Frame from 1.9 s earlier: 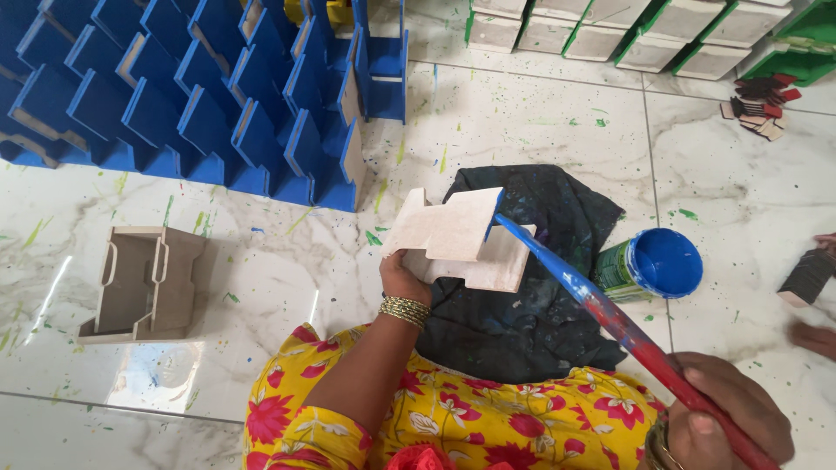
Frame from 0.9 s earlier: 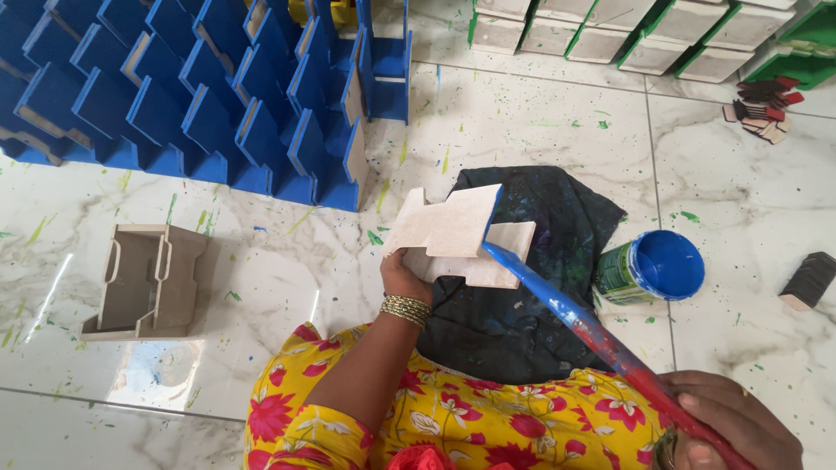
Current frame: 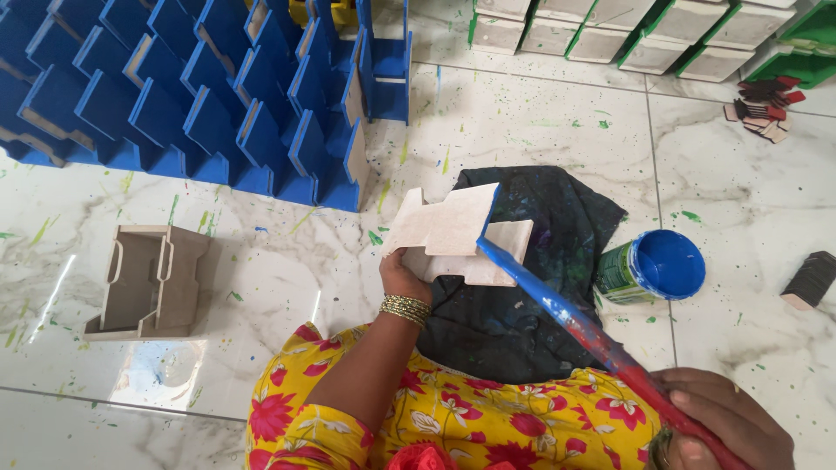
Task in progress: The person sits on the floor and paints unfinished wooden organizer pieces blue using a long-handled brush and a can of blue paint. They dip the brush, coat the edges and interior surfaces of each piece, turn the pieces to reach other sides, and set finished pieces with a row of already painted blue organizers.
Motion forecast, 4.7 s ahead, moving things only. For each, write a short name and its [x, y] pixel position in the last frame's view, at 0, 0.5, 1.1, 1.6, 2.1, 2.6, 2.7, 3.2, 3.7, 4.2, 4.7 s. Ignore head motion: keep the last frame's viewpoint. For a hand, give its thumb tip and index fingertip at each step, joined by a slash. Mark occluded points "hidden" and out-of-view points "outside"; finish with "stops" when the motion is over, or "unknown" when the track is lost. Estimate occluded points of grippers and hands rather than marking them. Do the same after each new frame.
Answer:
unfinished wooden organizer piece: [455, 236] [453, 234] [452, 234] [458, 241] [460, 241] [457, 243] [458, 245] [460, 246] [457, 244] [454, 240] [442, 223]
long red and blue paintbrush: [611, 356] [607, 359] [605, 366] [632, 338] [630, 353] [634, 358] [641, 343] [634, 347] [627, 355] [617, 364] [662, 339]
left hand: [418, 261]/[408, 246] [411, 254]/[409, 244] [399, 246]/[404, 235] [424, 264]/[409, 248] [424, 262]/[408, 246] [407, 249]/[408, 242] [404, 248]/[410, 240] [405, 248]/[410, 240] [415, 254]/[413, 243] [408, 247]/[410, 237] [398, 234]/[402, 223]
right hand: [686, 430]/[682, 392] [680, 437]/[678, 398] [682, 440]/[681, 400] [691, 407]/[692, 371] [686, 422]/[686, 386] [696, 435]/[698, 395] [700, 418]/[703, 382] [676, 405]/[683, 372] [674, 419]/[679, 382] [670, 428]/[670, 389] [710, 429]/[731, 402]

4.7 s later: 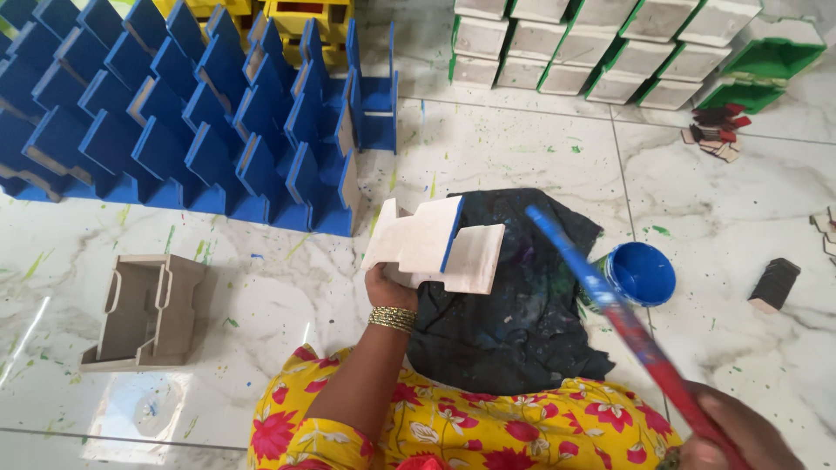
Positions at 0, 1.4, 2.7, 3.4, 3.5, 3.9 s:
long red and blue paintbrush: [640, 343] [611, 364] [607, 372] [652, 371] [667, 336] [634, 303]
right hand: [690, 426]/[707, 399] [652, 423]/[658, 393] [657, 438]/[660, 405] [734, 445]/[724, 415] [767, 418]/[738, 394] [682, 348]/[679, 333]

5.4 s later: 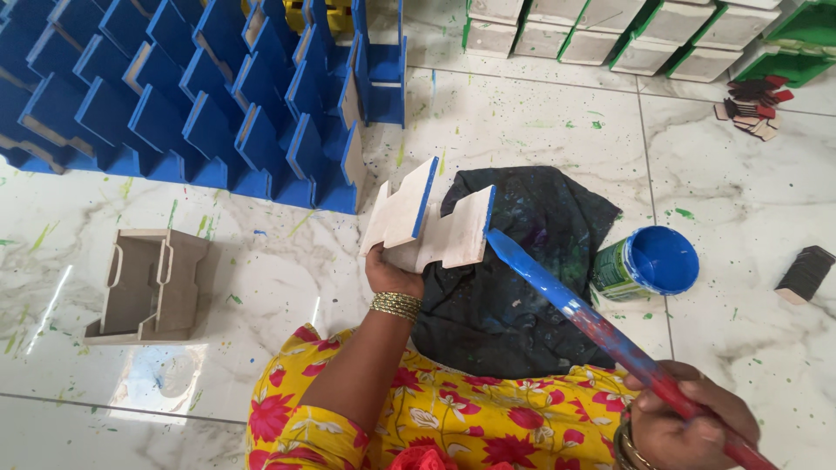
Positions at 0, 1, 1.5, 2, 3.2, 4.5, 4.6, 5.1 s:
unfinished wooden organizer piece: [426, 222] [420, 216] [426, 224] [429, 225] [430, 227] [438, 238] stops
long red and blue paintbrush: [630, 355] [613, 359] [628, 356] [638, 363] [633, 367] [662, 355] [657, 360] [656, 365]
right hand: [705, 431]/[690, 386] [685, 425]/[665, 384] [700, 425]/[679, 382] [719, 439]/[700, 395] [715, 436]/[693, 397] [717, 405]/[692, 378] [717, 410]/[690, 381] [721, 416]/[690, 389]

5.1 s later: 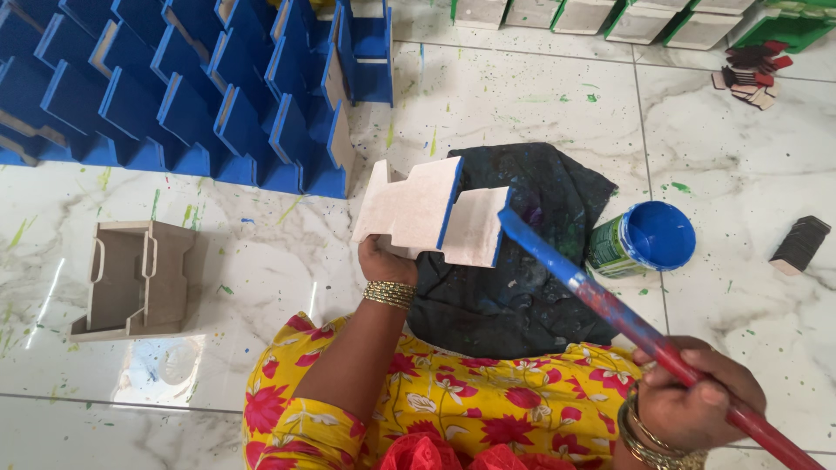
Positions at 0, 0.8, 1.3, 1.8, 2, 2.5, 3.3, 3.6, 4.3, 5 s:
unfinished wooden organizer piece: [428, 214] [427, 208] [444, 214] [460, 211] [461, 207] [461, 207] [445, 203] [436, 197] [422, 185] [438, 222]
long red and blue paintbrush: [653, 341] [655, 352] [655, 342] [655, 316] [658, 315] [678, 317] [667, 336] [655, 350] [721, 329] [734, 275]
left hand: [373, 231]/[382, 214] [371, 228]/[380, 212] [387, 225]/[396, 207] [403, 218]/[412, 198] [403, 216]/[410, 198] [402, 217]/[410, 197] [385, 219]/[397, 201] [381, 217]/[389, 200] [379, 214]/[382, 201] [418, 256]/[415, 234]
right hand: [718, 389]/[686, 363] [748, 417]/[714, 389] [760, 418]/[759, 393] [735, 390]/[719, 348] [745, 399]/[726, 353] [774, 418]/[749, 366] [730, 378]/[691, 359] [732, 402]/[692, 373] [784, 374]/[786, 387] [735, 264]/[729, 265]

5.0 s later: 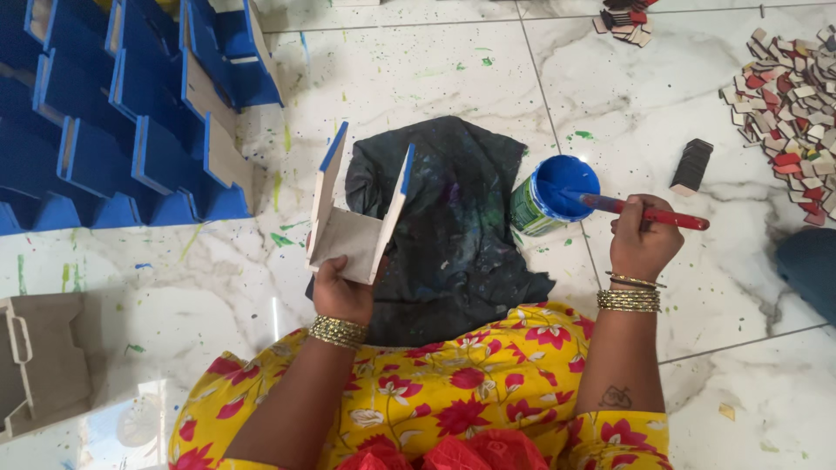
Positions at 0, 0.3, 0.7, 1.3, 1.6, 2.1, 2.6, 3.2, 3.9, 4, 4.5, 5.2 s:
unfinished wooden organizer piece: [355, 218] [364, 221] [362, 219] [374, 226] [373, 225] [367, 227] [365, 221] [364, 214] [369, 212] [372, 212] [382, 217] [357, 201]
long red and blue paintbrush: [634, 209] [616, 203] [636, 212] [610, 210] [643, 217] [655, 218] [661, 221] [664, 216] [679, 197] [684, 188] [578, 186] [534, 279]
left hand: [341, 259]/[336, 236] [332, 273]/[309, 220] [289, 243]/[306, 215] [318, 264]/[353, 243] [321, 260]/[357, 243] [313, 259]/[356, 240] [314, 256]/[356, 238] [316, 252]/[355, 236] [320, 251]/[357, 235] [321, 251]/[358, 235] [331, 256]/[367, 237] [328, 261]/[347, 229]
right hand: [632, 199]/[628, 201] [606, 192]/[602, 195] [647, 203]/[640, 205] [608, 198]/[604, 199] [654, 205]/[642, 208] [675, 205]/[655, 213] [685, 207]/[668, 212] [672, 206]/[658, 210] [744, 215]/[708, 220] [752, 219]/[712, 227] [656, 220]/[621, 218] [579, 326]/[569, 295]

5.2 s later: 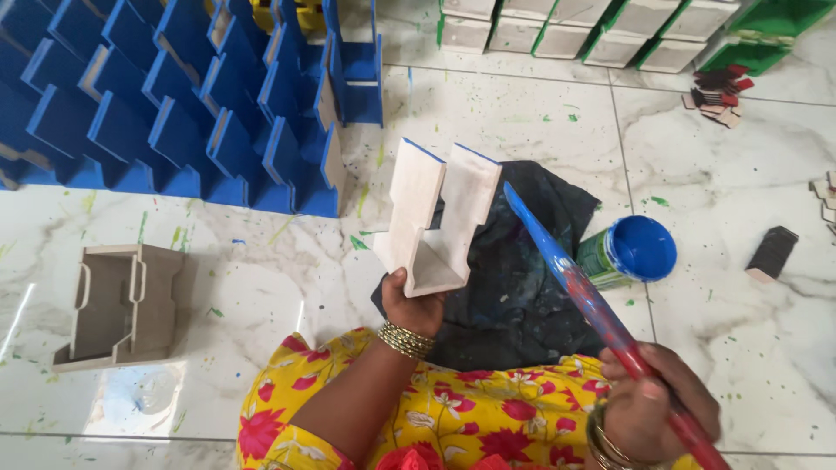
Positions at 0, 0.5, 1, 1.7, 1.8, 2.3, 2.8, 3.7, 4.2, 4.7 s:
unfinished wooden organizer piece: [435, 222] [445, 219] [445, 231] stops
left hand: [399, 272]/[419, 247] [394, 260]/[424, 242] [382, 240]/[409, 236] [386, 245]/[411, 241] [386, 245]/[411, 241] [387, 245]/[412, 240] [388, 246]/[414, 242] stops
right hand: [657, 383]/[644, 352] [669, 411]/[659, 362] [646, 376]/[656, 346] [634, 360]/[641, 333] [638, 364]/[645, 336] [642, 365]/[648, 336] [645, 360]/[653, 333] [635, 366]/[639, 336] [630, 367]/[633, 338] [628, 359]/[630, 330]

